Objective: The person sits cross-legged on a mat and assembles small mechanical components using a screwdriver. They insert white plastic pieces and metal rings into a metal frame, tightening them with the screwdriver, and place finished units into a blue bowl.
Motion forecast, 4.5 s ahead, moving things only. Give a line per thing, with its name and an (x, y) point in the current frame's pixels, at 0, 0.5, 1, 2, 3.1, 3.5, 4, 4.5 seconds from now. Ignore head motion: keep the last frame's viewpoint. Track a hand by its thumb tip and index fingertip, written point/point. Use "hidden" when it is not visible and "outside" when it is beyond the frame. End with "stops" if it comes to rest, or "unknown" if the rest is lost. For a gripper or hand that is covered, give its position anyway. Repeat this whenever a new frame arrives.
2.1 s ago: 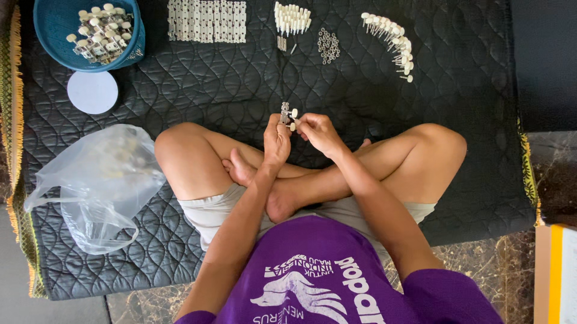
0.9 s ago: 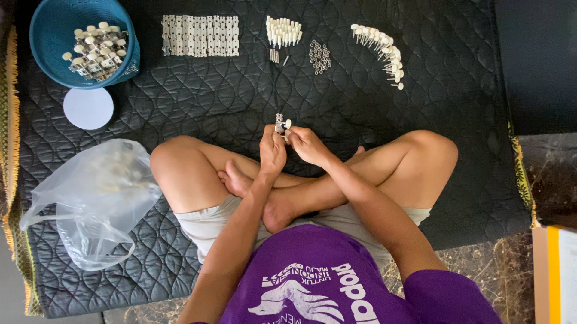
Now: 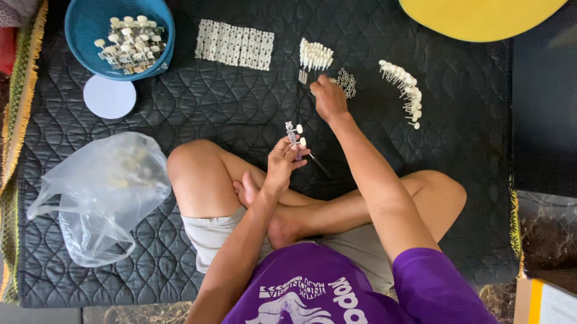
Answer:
metal tuner plate with white knobs: (293, 139) (305, 146) (307, 151) (307, 152) (309, 150) (307, 148) stops
small metal post: (313, 87) (313, 146) (309, 149) hidden hidden hidden hidden hidden
small metal gear ring: hidden hidden hidden hidden (355, 96) (322, 134) (309, 152) (307, 151)
left hand: (296, 146)/(297, 136) (309, 153)/(304, 140) (311, 159)/(308, 145) (313, 159)/(313, 153) (313, 156)/(311, 148) (312, 154)/(309, 146) (309, 159)/(306, 150) (307, 160)/(306, 150)
right hand: (317, 91)/(315, 91) (315, 149)/(310, 144) (306, 156)/(305, 149) (318, 154)/(314, 135) (356, 96)/(358, 96) (324, 135)/(322, 132) (310, 154)/(309, 150) (310, 153)/(308, 151)

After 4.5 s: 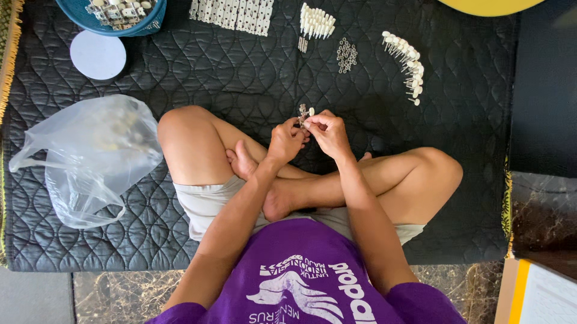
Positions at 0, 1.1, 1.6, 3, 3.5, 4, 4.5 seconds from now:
black-handled screwdriver: hidden hidden hidden (323, 122) (315, 129) stops
left hand: (304, 132)/(303, 122) (305, 135)/(305, 124) (302, 133)/(305, 126) (299, 124)/(294, 119) (299, 126)/(295, 120) (300, 126)/(296, 121) (296, 126)/(289, 114)
right hand: (307, 124)/(305, 122) (305, 127)/(305, 123) (305, 126)/(304, 123) (331, 133)/(328, 121) (323, 138)/(320, 128) stops

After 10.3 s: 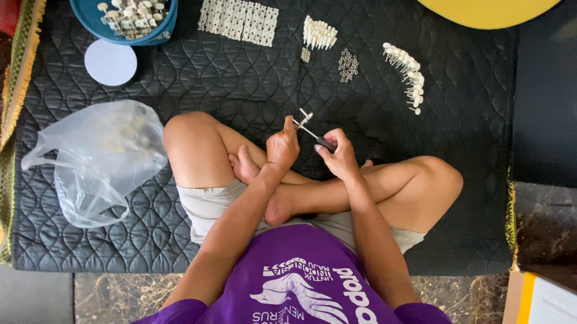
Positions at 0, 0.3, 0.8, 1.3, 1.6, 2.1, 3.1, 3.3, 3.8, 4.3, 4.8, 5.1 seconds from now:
metal tuner plate with white knobs: (303, 121) (304, 122) (302, 120) (304, 121) (303, 121) (305, 120) (304, 121) (295, 121) (301, 130) (312, 142) (311, 147) (310, 150)
black-handled screwdriver: (320, 140) (322, 140) (321, 140) (321, 141) (320, 141) (321, 141) (316, 141) (325, 130) (319, 136) hidden hidden hidden
left hand: (296, 131)/(291, 116) (295, 132)/(290, 115) (295, 132)/(290, 115) (296, 133)/(292, 115) (295, 133)/(291, 115) (296, 134)/(301, 118) (297, 132)/(301, 120) (297, 127)/(296, 116) (304, 136)/(305, 121) (314, 148)/(317, 138) (315, 157)/(319, 144) (316, 161)/(318, 146)
right hand: (317, 146)/(324, 137) (317, 144)/(323, 136) (319, 143)/(321, 141) (324, 140)/(320, 152) (319, 144)/(321, 141) (318, 143)/(318, 136) (319, 140)/(313, 147) (328, 136)/(328, 131) (322, 135)/(325, 129) (321, 143)/(318, 141) (319, 147)/(317, 145) (317, 149)/(317, 145)

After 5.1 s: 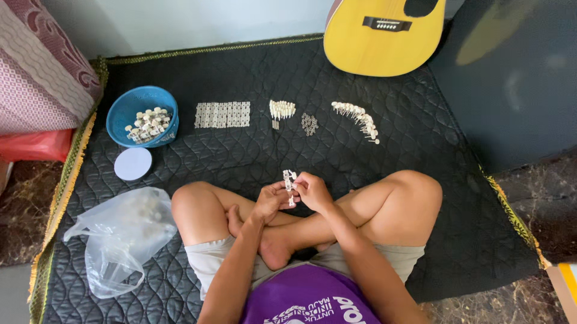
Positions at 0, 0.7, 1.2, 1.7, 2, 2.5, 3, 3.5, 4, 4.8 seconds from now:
metal tuner plate with white knobs: (288, 187) (290, 176) (284, 168) (284, 170) (283, 172) (284, 172) (283, 172) (287, 171) (285, 169) (289, 173)
white tuning key with metal shaft: hidden hidden hidden hidden hidden hidden (375, 130) (371, 131) (346, 124) (296, 179)
left hand: (295, 193)/(295, 183) (296, 181)/(294, 176) (288, 168)/(288, 167) (280, 166)/(289, 165) (279, 168)/(287, 167) (280, 168)/(288, 167) (280, 169)/(287, 168) (288, 171)/(291, 166) (289, 173)/(289, 165) (291, 176)/(293, 168)
right hand: (295, 185)/(294, 183) (308, 161)/(310, 154) (391, 135)/(389, 135) (375, 140)/(377, 137) (375, 143)/(377, 139) (377, 142)/(378, 137) (380, 130)/(377, 129) (373, 133)/(372, 130) (347, 127)/(347, 118) (298, 179)/(292, 176)

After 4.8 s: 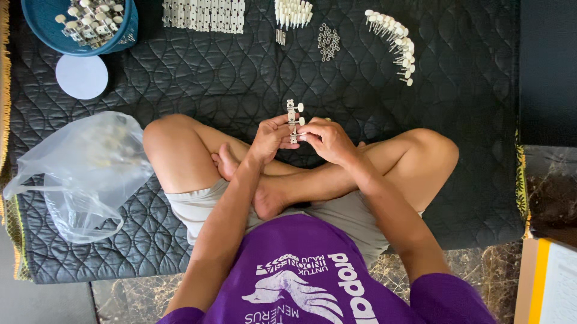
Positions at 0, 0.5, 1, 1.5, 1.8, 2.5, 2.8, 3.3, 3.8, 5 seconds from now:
metal tuner plate with white knobs: (292, 121) (293, 123) (292, 123) (290, 125) (290, 119) (288, 118) (291, 117) (278, 108) (265, 105) (267, 102)
white tuning key with metal shaft: (301, 136) (301, 138) (301, 139) (299, 138) (301, 134) (297, 134) (301, 129) (291, 118) (280, 111) (284, 96)
left hand: (294, 127)/(299, 115) (296, 129)/(299, 118) (294, 129)/(298, 119) (293, 131)/(294, 121) (293, 127)/(293, 114) (293, 126)/(291, 110) (296, 127)/(294, 110) (281, 113)/(279, 100) (271, 109)/(267, 100) (269, 103)/(268, 100)
right hand: (304, 136)/(297, 132) (300, 138)/(294, 135) (301, 136)/(295, 138) (298, 137)/(295, 140) (302, 132)/(297, 127) (297, 135)/(297, 132) (301, 127)/(304, 138) (299, 129)/(298, 116) (278, 47)/(282, 27) (306, 75)/(303, 73)

